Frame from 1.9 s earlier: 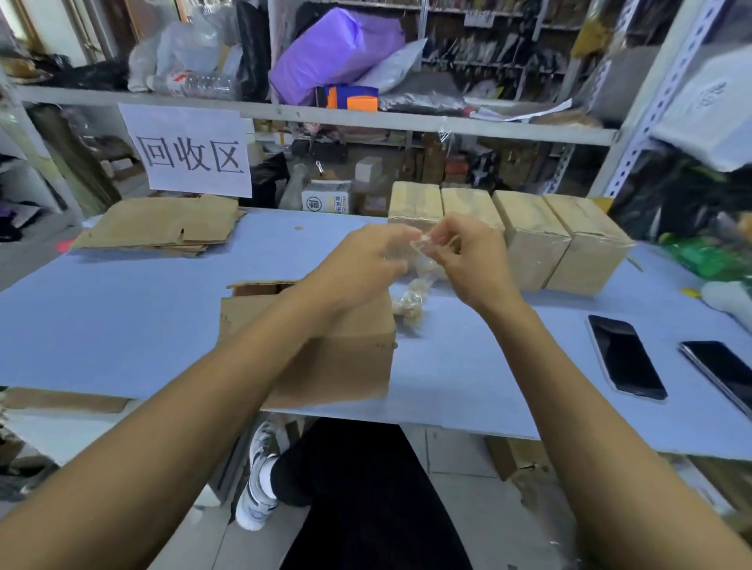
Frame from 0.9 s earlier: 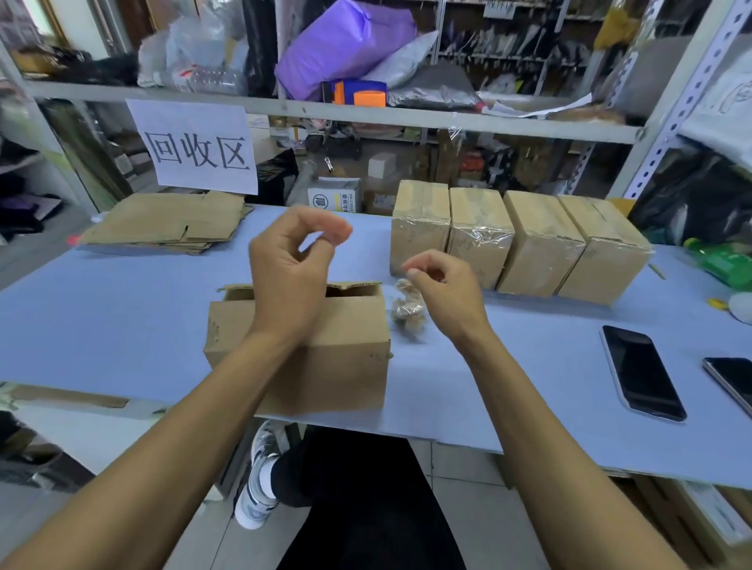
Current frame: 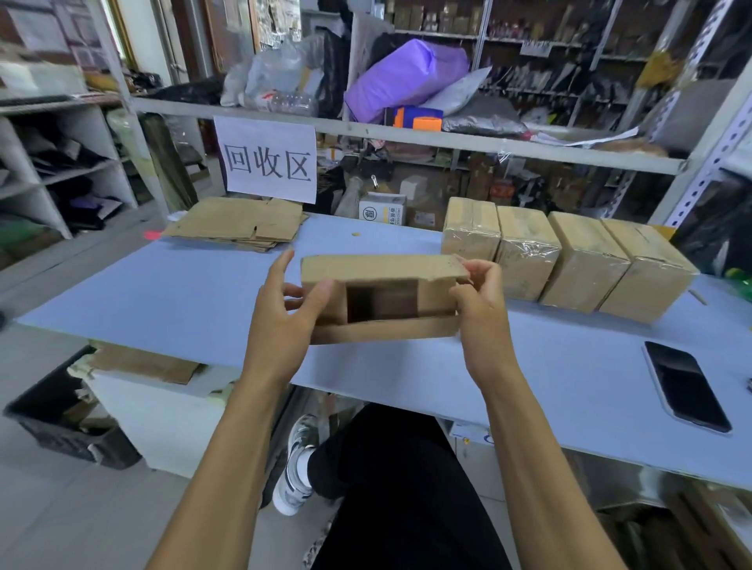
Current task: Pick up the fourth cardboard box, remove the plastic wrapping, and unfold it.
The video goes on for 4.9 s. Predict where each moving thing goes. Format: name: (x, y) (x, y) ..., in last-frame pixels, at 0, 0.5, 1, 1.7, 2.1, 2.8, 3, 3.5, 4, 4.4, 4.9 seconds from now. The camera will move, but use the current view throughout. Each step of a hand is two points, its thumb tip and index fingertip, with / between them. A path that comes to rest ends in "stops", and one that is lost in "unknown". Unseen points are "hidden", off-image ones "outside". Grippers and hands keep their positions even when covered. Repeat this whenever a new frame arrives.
brown cardboard box: (383, 297) (362, 317) (359, 320) (340, 333) (329, 320) (358, 321) (371, 321) (373, 316) (373, 321) (377, 317) (372, 324)
clear packing tape strip: hidden hidden hidden hidden (306, 344) (348, 343) (368, 348) (376, 347) (378, 344) (385, 346) (352, 345)
left hand: (322, 277)/(294, 244) (322, 330)/(298, 295) (328, 295)/(309, 287) (317, 301)/(309, 277) (303, 337)/(299, 311) (358, 345)/(363, 329) (381, 347)/(385, 333) (384, 345)/(378, 341) (378, 335)/(382, 335) (378, 328)/(378, 331) (353, 309)/(360, 319)
right hand: (451, 287)/(454, 268) (381, 353)/(419, 294) (382, 317)/(398, 290) (332, 345)/(346, 296) (317, 352)/(341, 328) (378, 356)/(383, 328) (398, 359)/(398, 325) (400, 360)/(400, 322) stops

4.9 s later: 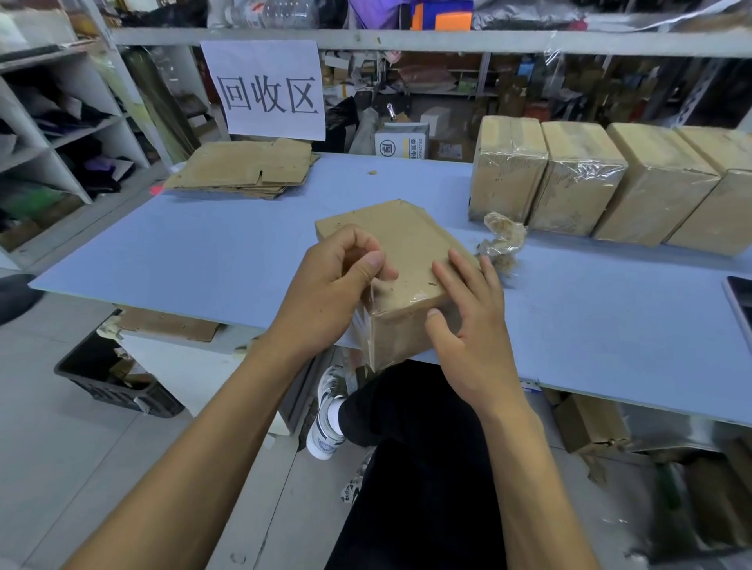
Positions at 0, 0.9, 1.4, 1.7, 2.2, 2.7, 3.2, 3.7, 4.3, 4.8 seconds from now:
brown cardboard box: (397, 270) (395, 255) (392, 255) (395, 257) (397, 261) (396, 259) (398, 274) (394, 274) stops
clear packing tape strip: (374, 296) (410, 288) hidden hidden hidden hidden (364, 319) (361, 328) (360, 329) (361, 320)
left hand: (373, 254)/(382, 265) (410, 295)/(434, 284) (411, 297)/(439, 284) (417, 311)/(437, 283) (412, 298)/(420, 297) (407, 293)/(410, 294) (353, 290)/(356, 296) (374, 316)/(375, 296) (352, 314)/(357, 317) (364, 310)/(356, 320)
right hand: (433, 307)/(432, 260) (412, 320)/(430, 258) (412, 328)/(435, 257) (414, 328)/(435, 257) (408, 324)/(437, 256) (408, 323)/(436, 254) (409, 319)/(436, 252) (408, 320)/(435, 253) (408, 319)/(435, 253) (384, 323)/(409, 255)

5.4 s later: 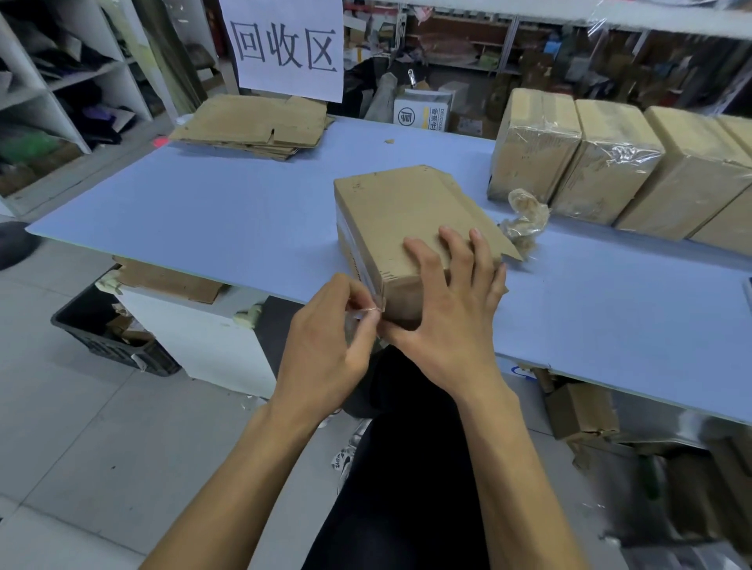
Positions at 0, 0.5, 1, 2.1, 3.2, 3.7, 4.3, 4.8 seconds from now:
clear packing tape strip: (369, 310) (370, 311) (373, 322) (396, 276) (405, 273) (410, 275) (404, 292) (398, 307)
left hand: (373, 311)/(367, 303) (380, 307)/(372, 284) (363, 325)/(373, 299) (393, 284)/(401, 271) (385, 270)/(393, 274) (380, 277)/(396, 275) (402, 279)/(424, 258) (383, 292)/(388, 302)
right hand: (375, 317)/(410, 244) (380, 318)/(411, 244) (383, 319)/(413, 237) (430, 272)/(426, 261) (418, 282)/(427, 253) (427, 278)/(426, 252) (457, 264)/(429, 244) (459, 260)/(430, 243)

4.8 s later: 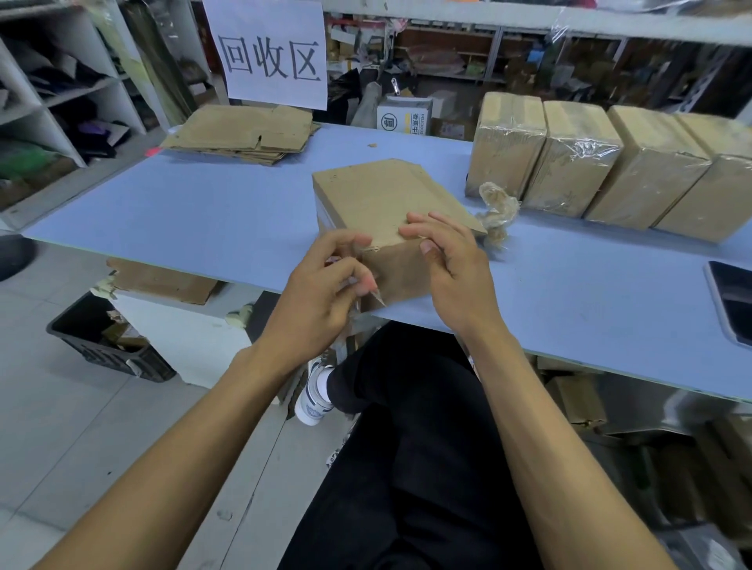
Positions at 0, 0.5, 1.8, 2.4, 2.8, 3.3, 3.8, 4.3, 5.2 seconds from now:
brown cardboard box: (390, 226) (387, 230) (378, 234) (390, 163) (392, 197) (388, 218) (389, 219) (392, 222) (384, 220)
clear packing tape strip: (374, 291) (364, 301) (350, 311) (352, 227) (360, 199) (376, 202) (383, 206) (388, 208) (371, 202)
left hand: (359, 278)/(364, 287) (369, 286)/(359, 298) (325, 295)/(349, 306) (338, 220)/(337, 229) (337, 207)/(330, 212) (389, 230)/(367, 203) (381, 223)/(369, 224) (378, 202)/(380, 207) (366, 203)/(367, 189)
right hand: (431, 248)/(403, 232) (429, 248)/(402, 233) (380, 244)/(395, 245) (385, 186)/(433, 207) (420, 185)/(420, 210) (414, 199)/(401, 171) (401, 200)/(399, 182) (417, 210)/(406, 183) (398, 209)/(396, 176)

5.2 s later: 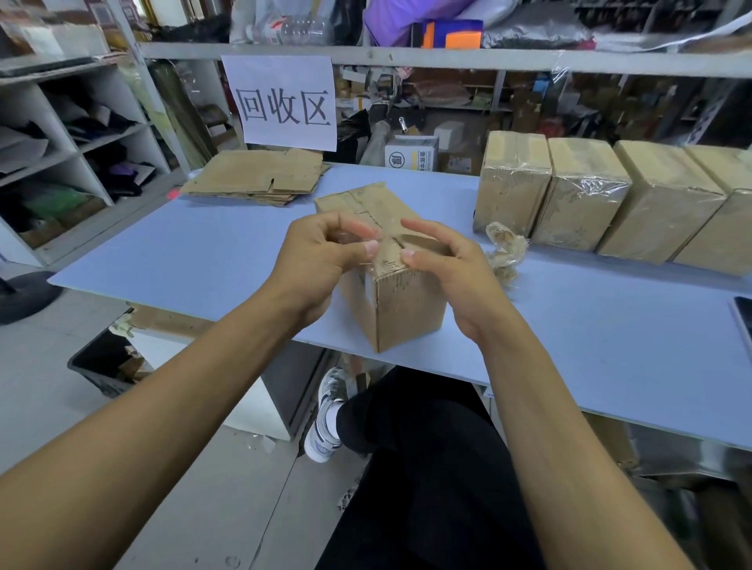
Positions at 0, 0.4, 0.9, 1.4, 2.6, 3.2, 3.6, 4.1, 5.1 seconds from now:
brown cardboard box: (388, 268) (390, 270) (385, 273) (375, 275) (381, 283) (382, 286) (380, 285) (376, 284) (373, 276)
clear packing tape strip: (374, 253) (372, 253) (375, 267) (339, 243) (373, 216) (357, 220) (348, 210) (333, 230) (279, 220)
left hand: (370, 253)/(370, 241) (367, 257)/(396, 241) (373, 281)/(381, 279) (333, 251)/(329, 252) (369, 202)/(384, 203) (358, 213)/(374, 207) (359, 219)/(362, 217) (338, 220)/(335, 222) (292, 224)/(279, 207)
right hand: (402, 257)/(399, 225) (408, 256)/(398, 242) (407, 256)/(396, 244) (419, 252)/(407, 241) (381, 266)/(402, 221) (345, 285)/(383, 225) (345, 283)/(377, 223) (330, 285)/(368, 246) (292, 283)/(326, 207)

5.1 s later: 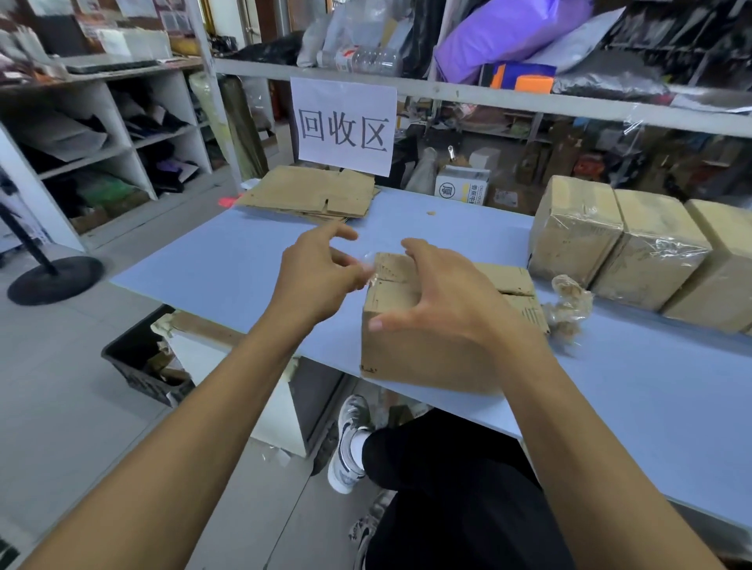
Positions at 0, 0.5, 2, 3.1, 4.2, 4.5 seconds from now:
brown cardboard box: (447, 326) (446, 325) (455, 331) (455, 340) (466, 354) (481, 366)
clear packing tape strip: (368, 264) (362, 273) (583, 268) (616, 301) stops
left hand: (370, 263)/(358, 244) (364, 271)/(354, 264) (498, 284)/(494, 265) (378, 296)/(353, 280) (400, 404)/(388, 318) (430, 383)/(399, 319)
right hand: (367, 325)/(401, 247) (367, 322)/(397, 231) (571, 283)/(584, 258) (526, 306)/(516, 306) (537, 441)/(561, 344) (536, 410)/(568, 343)

